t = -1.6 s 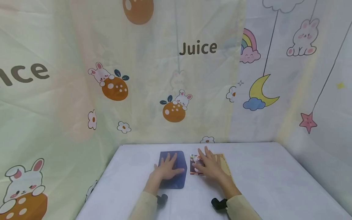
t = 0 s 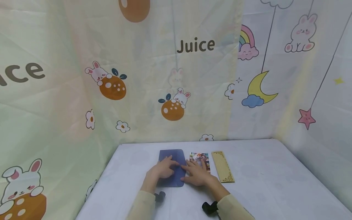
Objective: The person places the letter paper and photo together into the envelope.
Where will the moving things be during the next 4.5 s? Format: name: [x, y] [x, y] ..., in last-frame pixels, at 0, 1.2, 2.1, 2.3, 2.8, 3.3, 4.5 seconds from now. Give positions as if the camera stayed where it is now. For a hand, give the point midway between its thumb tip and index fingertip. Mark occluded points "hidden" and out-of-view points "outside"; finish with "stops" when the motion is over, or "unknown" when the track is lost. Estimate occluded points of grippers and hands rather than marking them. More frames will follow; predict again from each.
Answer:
right hand: [182, 174] [182, 172] [184, 170] [185, 167] [195, 162] [200, 162] [200, 163]

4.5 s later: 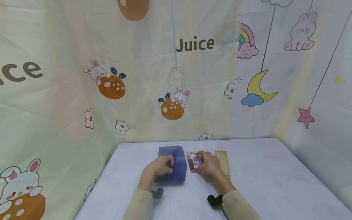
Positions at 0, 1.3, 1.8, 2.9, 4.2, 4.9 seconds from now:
colorful photo: [196, 161] [195, 161] [192, 156] [185, 160] [180, 163] [179, 163]
right hand: [199, 162] [199, 159] [199, 154] [191, 158] [185, 162] [185, 164]

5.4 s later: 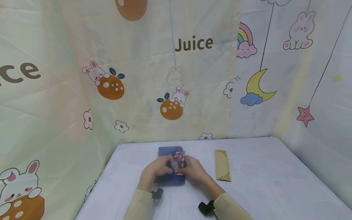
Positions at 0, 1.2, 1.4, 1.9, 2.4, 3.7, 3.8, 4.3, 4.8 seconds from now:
right hand: [183, 164] [176, 169] [175, 169] [175, 169] [175, 169] [183, 157] [184, 156] [198, 152] [210, 150]

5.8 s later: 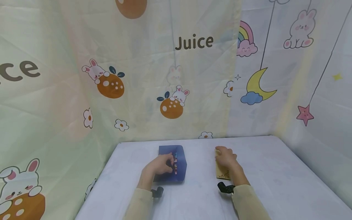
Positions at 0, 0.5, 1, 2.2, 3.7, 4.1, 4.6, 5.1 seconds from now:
folded tan letter paper: [223, 164] [222, 164] [221, 163] [217, 155] [203, 152] [192, 153] [189, 155] [185, 155]
right hand: [218, 153] [220, 156] [220, 156] [222, 149] [206, 149] [198, 149] [193, 151] [189, 153]

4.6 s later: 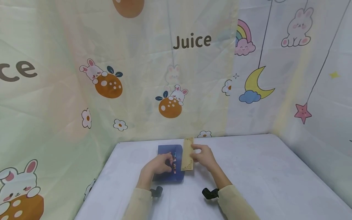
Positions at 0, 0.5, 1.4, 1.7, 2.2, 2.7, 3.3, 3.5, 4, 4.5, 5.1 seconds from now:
folded tan letter paper: [188, 154] [184, 154] [180, 160] [179, 160] [179, 161] [179, 161] [179, 162] [179, 162] stops
right hand: [192, 150] [188, 152] [184, 158] [183, 159] [184, 160] [184, 160] [184, 161] [182, 161] [179, 162] [178, 162] [178, 165]

